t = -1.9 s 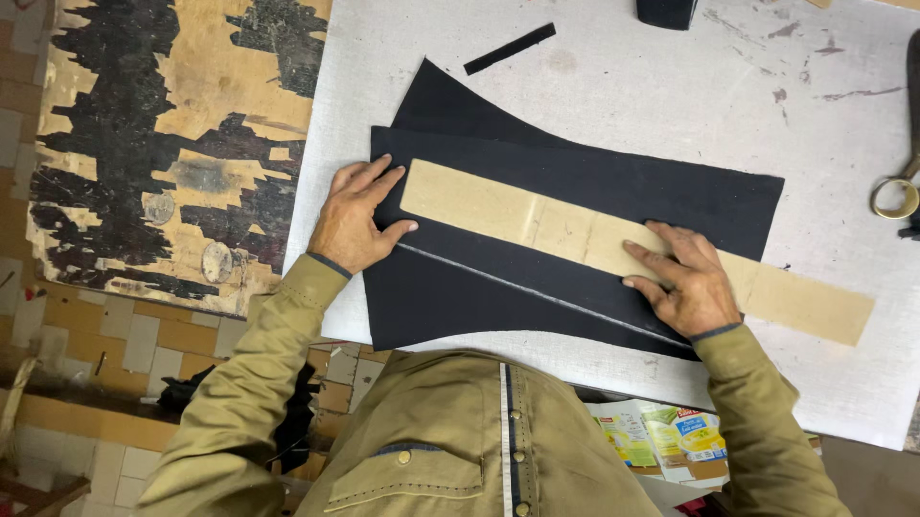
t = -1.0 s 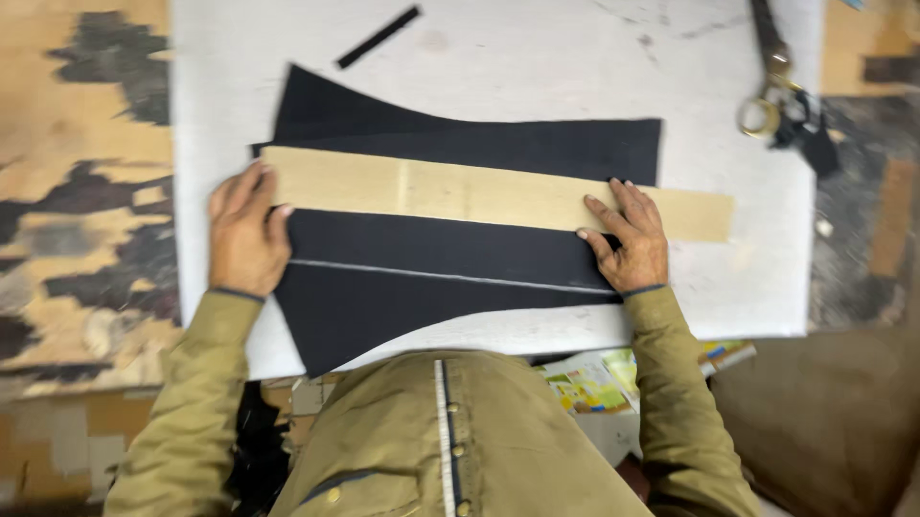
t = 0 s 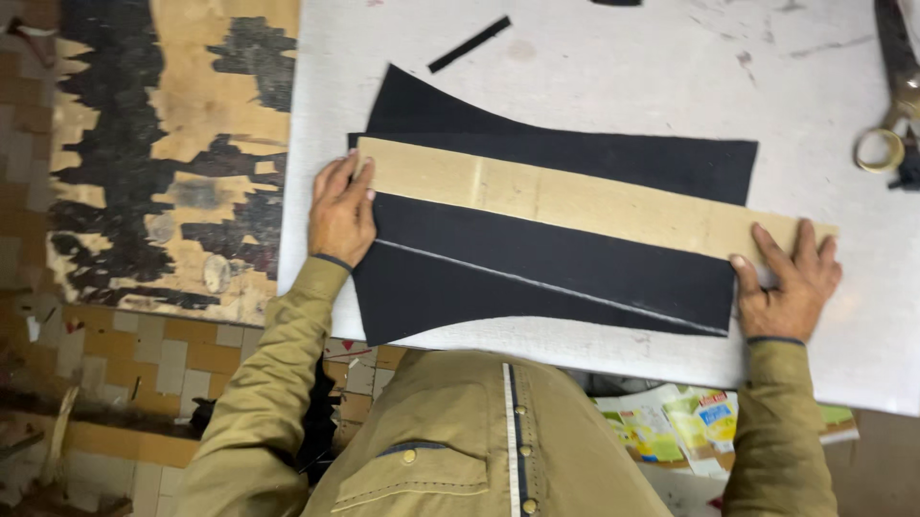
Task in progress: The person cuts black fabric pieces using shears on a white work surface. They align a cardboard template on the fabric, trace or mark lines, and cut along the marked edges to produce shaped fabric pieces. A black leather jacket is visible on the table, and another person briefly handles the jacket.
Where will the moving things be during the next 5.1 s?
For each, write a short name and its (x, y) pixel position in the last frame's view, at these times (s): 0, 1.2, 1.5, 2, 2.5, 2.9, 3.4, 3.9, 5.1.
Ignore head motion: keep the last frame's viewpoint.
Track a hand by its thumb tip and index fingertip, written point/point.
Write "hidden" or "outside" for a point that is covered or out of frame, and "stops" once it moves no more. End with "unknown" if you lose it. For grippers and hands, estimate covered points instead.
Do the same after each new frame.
long cardboard template strip: (592, 204) (591, 204) (573, 197) (573, 199) stops
small white tailor's chalk: outside outside outside outside (636, 196) (407, 136) (367, 131) (604, 176) (782, 202)
left hand: (367, 188)/(372, 156) (367, 188)/(373, 157) (368, 188)/(372, 162) (434, 186)/(364, 191) (459, 195)/(368, 156) (464, 198)/(370, 148) (461, 205)/(372, 152) (465, 198)/(369, 155) (362, 187)/(358, 152)
right hand: (729, 256)/(755, 227) (726, 257)/(753, 231) (722, 246)/(752, 216) outside unknown

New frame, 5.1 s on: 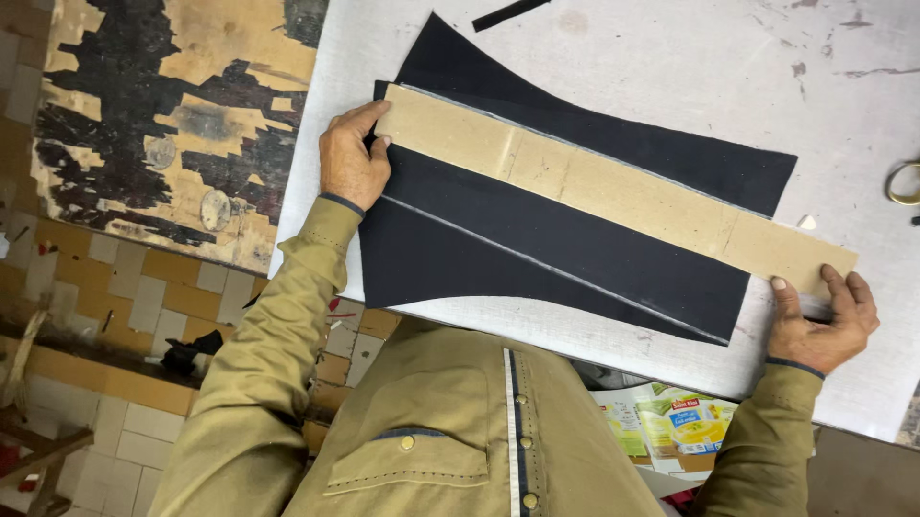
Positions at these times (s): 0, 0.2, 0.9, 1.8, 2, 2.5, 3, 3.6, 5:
long cardboard template strip: (609, 191) (602, 195) (586, 223) (573, 216) (577, 217) (578, 215) (578, 217) (570, 216) (562, 216)
small white tailor's chalk: (808, 223) (808, 223) (808, 223) (808, 223) (808, 223) (808, 223) (808, 223) (808, 223) (374, 187)
left hand: (385, 141)/(386, 102) (380, 152)/(381, 110) (369, 181)/(370, 153) (367, 183)/(368, 153) (369, 183)/(369, 155) (368, 184)/(368, 165) (371, 177)/(369, 162) (369, 172)/(400, 153) (373, 167)/(403, 152)
right hand: (774, 286)/(823, 268) (767, 288)/(817, 271) (744, 311)/(791, 295) (737, 304)/(789, 290) (735, 304)/(790, 290) (741, 301)/(790, 288) (761, 291)/(786, 292) (768, 268)/(780, 250) (374, 190)/(357, 172)

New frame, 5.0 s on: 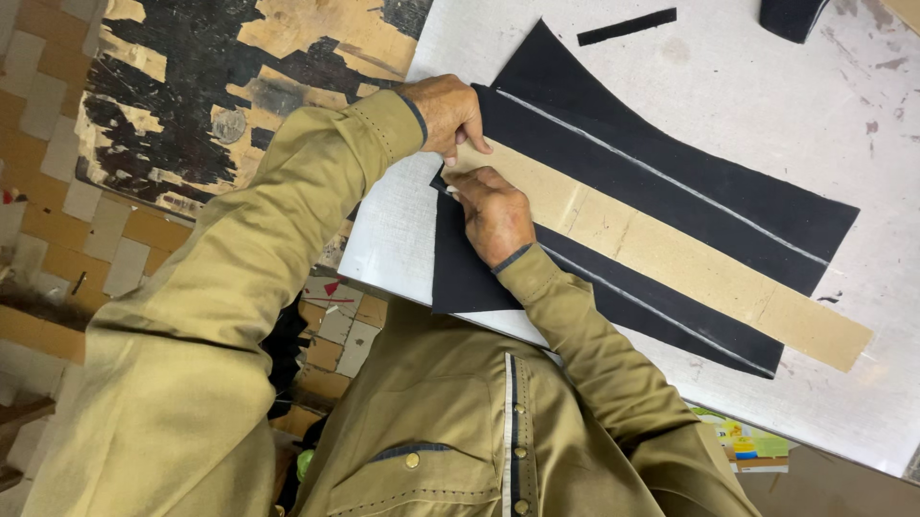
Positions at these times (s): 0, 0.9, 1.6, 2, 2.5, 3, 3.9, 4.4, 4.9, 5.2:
long cardboard template strip: (654, 248) (654, 248) (694, 253) (708, 249) outside outside outside stops
large black fabric panel: (637, 195) (637, 195) (637, 195) (637, 195) (637, 195) (637, 195) (671, 220) (692, 187) (676, 224) (762, 304)
small white tailor's chalk: (451, 190) (641, 273) (825, 366) stops
left hand: (456, 169)/(490, 158) (451, 165)/(483, 156) (472, 157)/(504, 147) (465, 177)/(457, 149) (451, 176)/(432, 191) (471, 182)/(471, 153) (480, 176)/(463, 158) (485, 85)/(481, 47) (425, 156)/(371, 103) (640, 314)/(632, 290)
right hand: (460, 195)/(449, 174) (661, 289)/(653, 285) (829, 377)/(851, 348) (807, 311)/(827, 291) outside outside (786, 304)/(785, 293) (748, 308)/(762, 288) (719, 328)/(749, 302) (879, 285)/outside

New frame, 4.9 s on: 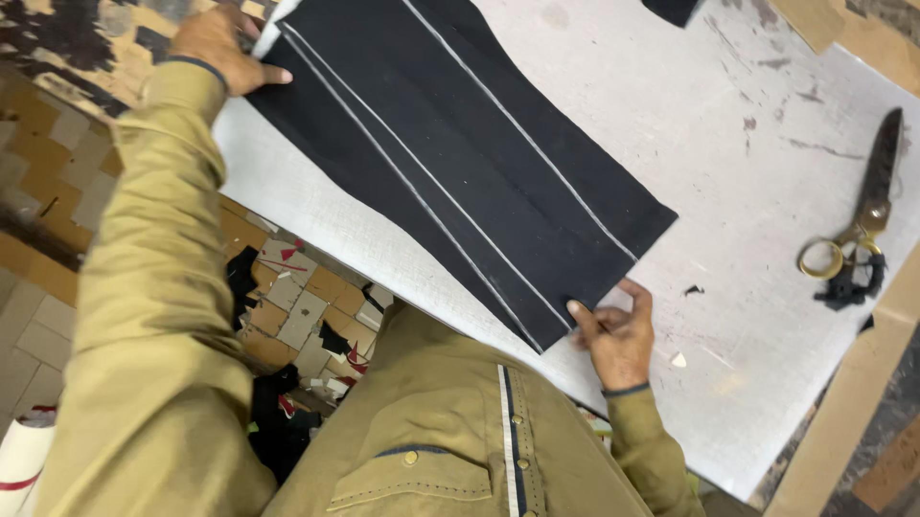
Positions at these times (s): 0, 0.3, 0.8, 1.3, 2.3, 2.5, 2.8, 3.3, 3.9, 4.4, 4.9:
large black fabric panel: (463, 144) (469, 197) (469, 197) (469, 197) (469, 197) (469, 197) (469, 197) (469, 197) (486, 224) (482, 211) (451, 193)
brass-handled tailor's shears: (873, 215) (873, 215) (868, 220) (862, 224) (832, 311) (716, 374) (677, 435) (617, 375) (611, 372) (612, 367) (586, 334)
left hand: (294, 76)/(241, 13) (471, 261)/(466, 236) (534, 366)/(533, 330) (544, 369)/(543, 342) (547, 362)/(540, 345) (548, 359)/(537, 344) (548, 353)/(539, 348) (552, 357)/(545, 353) (554, 357)/(546, 352) (551, 357)/(545, 349) (549, 366)/(545, 358)
right hand: (582, 310)/(618, 289) (749, 291)/(814, 276) (798, 273)/(835, 260) (814, 255)/(851, 247) (806, 353)/(808, 350) (733, 415)/(730, 402) (697, 468)/(694, 469) (627, 413)/(633, 419) (612, 410)/(623, 417) (617, 411)/(629, 414) (594, 372)/(610, 381)

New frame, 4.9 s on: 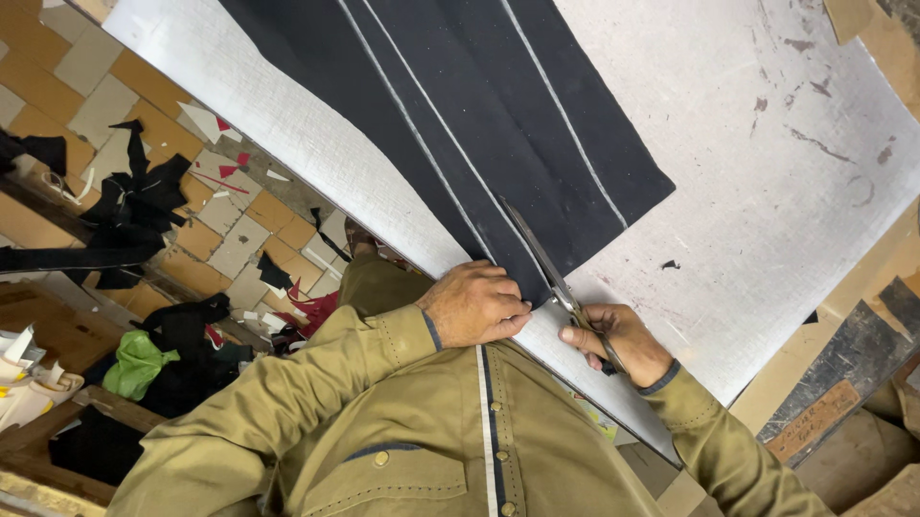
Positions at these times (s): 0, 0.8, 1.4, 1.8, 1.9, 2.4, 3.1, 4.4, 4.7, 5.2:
large black fabric panel: (477, 103) (445, 61) (433, 37) (422, 17) (421, 17) (422, 13) (430, 3) (441, 23) (448, 25) (452, 34)
brass-handled tailor's shears: (563, 296) (549, 272) (549, 273) (531, 246) (530, 247) (526, 242) (507, 211) (464, 130) (457, 108) (438, 84)
left hand: (523, 323)/(519, 315) (523, 316)/(519, 308) (441, 219)/(451, 181) (430, 211)/(449, 158) (425, 200)/(450, 157) (422, 182)/(443, 164) (422, 189)/(444, 170) (429, 193)/(446, 175) stops
right hand: (563, 335)/(576, 344) (549, 307)/(559, 318) (543, 310)/(553, 318) (526, 280)/(543, 292) (525, 284)/(543, 292) (519, 275)/(538, 287) (502, 248)/(519, 257) (458, 169)/(478, 183) (453, 141)/(479, 166) (434, 124)/(457, 138)

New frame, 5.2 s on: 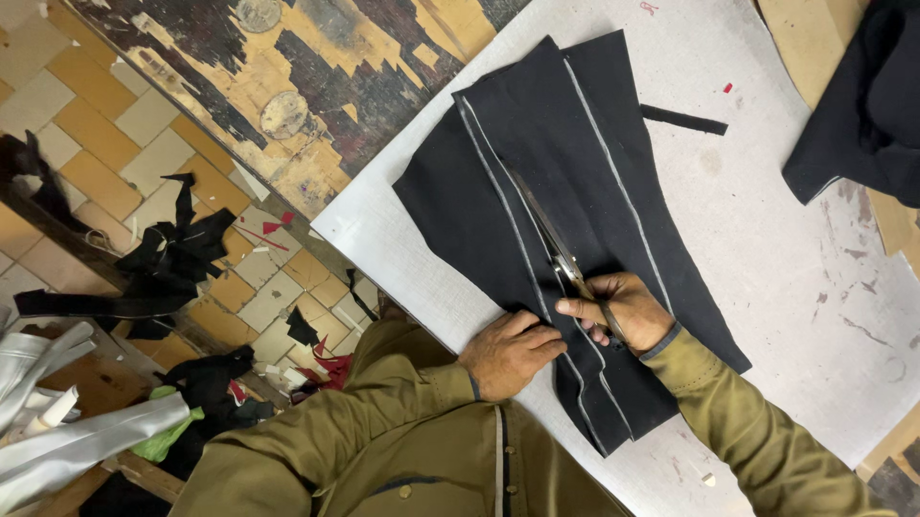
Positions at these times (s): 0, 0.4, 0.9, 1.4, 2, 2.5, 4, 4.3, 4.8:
large black fabric panel: (582, 227) (588, 221) (588, 212) (582, 194) (581, 172) (616, 261) (616, 261) (616, 261) (624, 272)
black fabric offcut with chalk lines: hidden hidden hidden hidden (488, 240) (495, 281) outside stops
brass-handled tailor's shears: (566, 267) (551, 231) (545, 225) (531, 199) (519, 181) (743, 409) (806, 500) (814, 427) (814, 433)
left hand: (547, 359)/(563, 345) (548, 358)/(561, 345) (549, 360)/(560, 347) (549, 361)/(559, 348) (543, 358)/(560, 342) (485, 170)/(455, 145) (729, 453)/(742, 416) (626, 459)/(653, 395) (601, 285)/(539, 227)
right hand: (563, 305)/(578, 314) (552, 264)/(565, 285) (542, 253)/(559, 274) (524, 231)/(542, 249) (508, 218)/(536, 238) (705, 416)/(717, 440) (766, 483)/(753, 493) (788, 455)/(807, 462) (662, 400)/(664, 385)

